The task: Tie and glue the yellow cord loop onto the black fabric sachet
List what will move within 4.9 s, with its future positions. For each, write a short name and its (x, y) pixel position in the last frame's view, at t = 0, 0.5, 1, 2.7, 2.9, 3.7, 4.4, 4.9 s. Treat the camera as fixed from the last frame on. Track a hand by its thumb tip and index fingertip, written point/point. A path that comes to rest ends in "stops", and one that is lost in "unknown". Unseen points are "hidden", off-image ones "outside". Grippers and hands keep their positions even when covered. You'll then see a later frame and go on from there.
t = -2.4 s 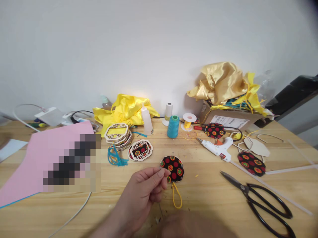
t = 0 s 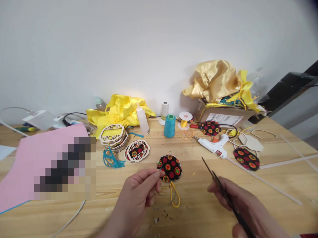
black scissors: (228, 198) (193, 195) (191, 192) (245, 192) (246, 188) (249, 193) stops
small bundle of teal thread: (160, 173) (160, 174) (162, 178) (157, 173) (161, 174) (169, 178) (169, 186) (168, 178)
left hand: (162, 172)/(165, 175) (162, 173)/(166, 177) (165, 176)/(169, 182) (160, 170)/(163, 176) (165, 173)/(168, 180) (167, 181)/(170, 198) (154, 174)/(163, 157) (170, 178)/(172, 190)
right hand: (218, 217)/(210, 192) (185, 200)/(190, 210) (179, 193)/(187, 206) (251, 196)/(247, 196) (239, 184)/(237, 184) (179, 163)/(181, 171) (172, 178)/(174, 190) (171, 170)/(174, 179)

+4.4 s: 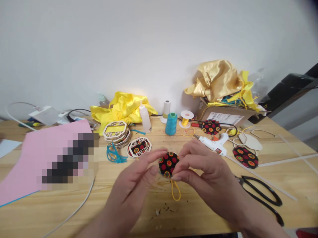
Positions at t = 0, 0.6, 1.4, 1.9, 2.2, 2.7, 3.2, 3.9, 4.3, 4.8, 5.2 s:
small bundle of teal thread: (171, 178) (170, 172) (156, 161) (155, 161) (154, 162) (154, 163) (150, 150) (172, 163) (169, 160) (172, 163) (172, 163)
left hand: (157, 167)/(165, 151) (172, 172)/(174, 182) (156, 164)/(159, 166) (154, 165)/(157, 166) (154, 166)/(156, 171) (157, 164)/(159, 169) (153, 153)/(159, 154) (173, 163)/(176, 170) (171, 162)/(173, 169) (173, 164)/(175, 174) (173, 167)/(173, 178)
right hand: (175, 171)/(176, 181) (173, 164)/(176, 172) (176, 170)/(176, 173) (176, 172)/(175, 175) (175, 152)/(174, 158) unknown

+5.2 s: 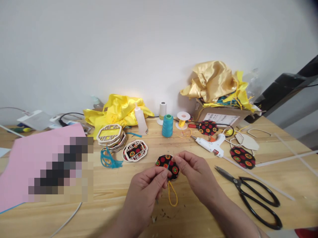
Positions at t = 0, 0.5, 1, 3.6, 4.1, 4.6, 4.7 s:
black scissors: (245, 189) (245, 189) (245, 189) (245, 189) (245, 189) (242, 191) (238, 188)
small bundle of teal thread: (168, 167) (168, 171) (177, 166) (163, 171) (160, 172) (158, 165) (159, 166)
left hand: (168, 171)/(169, 183) (171, 172)/(173, 182) (165, 170)/(172, 169) (164, 174)/(168, 177) (161, 169)/(164, 173) (159, 168)/(162, 169) (159, 168)/(163, 170)
right hand: (174, 158)/(172, 166) (169, 170)/(170, 171) (194, 155)/(196, 163) unknown

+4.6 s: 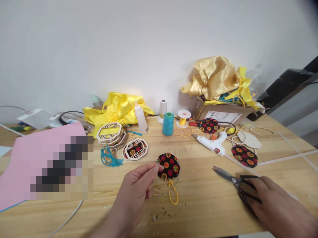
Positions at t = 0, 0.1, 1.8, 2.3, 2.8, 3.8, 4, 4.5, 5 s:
black scissors: (243, 189) (239, 187) (197, 195) (242, 186) (245, 191) stops
small bundle of teal thread: (158, 164) (159, 165) (160, 168) (156, 171) (165, 181) (169, 177) (166, 172) (147, 168) (150, 171)
left hand: (159, 167)/(163, 167) (159, 167)/(164, 168) (163, 168)/(167, 168) (141, 155)/(162, 160) (148, 165)/(167, 160) (171, 180)/(174, 191) (166, 177)/(167, 191) (147, 173)/(150, 178) (151, 174)/(153, 180)
right hand: (251, 192)/(243, 183) (245, 194)/(238, 184) (198, 208)/(201, 205) (249, 189)/(243, 187) (165, 185)/(163, 174) (171, 173)/(172, 180) (173, 161)/(174, 167) (167, 158)/(166, 159) (164, 158)/(165, 161)

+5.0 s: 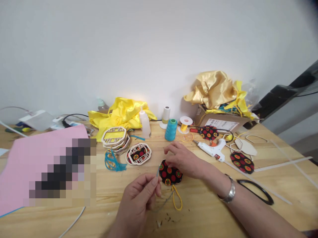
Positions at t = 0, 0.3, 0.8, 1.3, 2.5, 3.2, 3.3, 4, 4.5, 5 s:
small bundle of teal thread: (158, 175) (159, 175) (159, 175) (155, 167) (167, 171) (168, 172) (168, 173) (170, 174) (172, 175) (181, 175)
left hand: (159, 178)/(160, 185) (161, 178)/(161, 186) (161, 176)/(162, 185) (158, 171)/(163, 170) (171, 174)/(171, 174) (170, 172)/(172, 174) (171, 173)/(172, 176) (173, 174)/(175, 182) (174, 176)/(178, 183) (175, 179)/(181, 184)
right hand: (168, 163)/(169, 166) (167, 136)/(169, 140) outside (200, 138)/(197, 145) (171, 172)/(171, 181) (170, 173)/(165, 169) (170, 173)/(164, 172) (171, 171)/(170, 174) (174, 171)/(174, 177) (190, 161)/(187, 168)

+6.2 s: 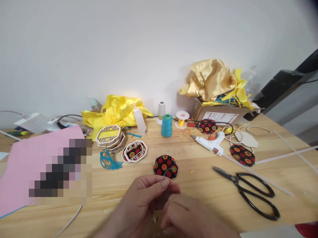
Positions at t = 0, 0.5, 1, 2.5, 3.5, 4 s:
black scissors: (242, 186) (242, 186) (242, 186) (242, 186) (240, 184) (228, 187)
small bundle of teal thread: (166, 175) (163, 187) (160, 181) (159, 166) (153, 171) (156, 172)
left hand: (171, 182)/(176, 190) (165, 168)/(170, 174) (165, 168)/(169, 173) (163, 168)/(164, 171) (154, 170)/(158, 173) (155, 173)/(158, 174)
right hand: (166, 223)/(167, 233) (168, 236)/outside outside (160, 130)/(163, 135) (248, 185)/(233, 180) (232, 196)/(223, 183)

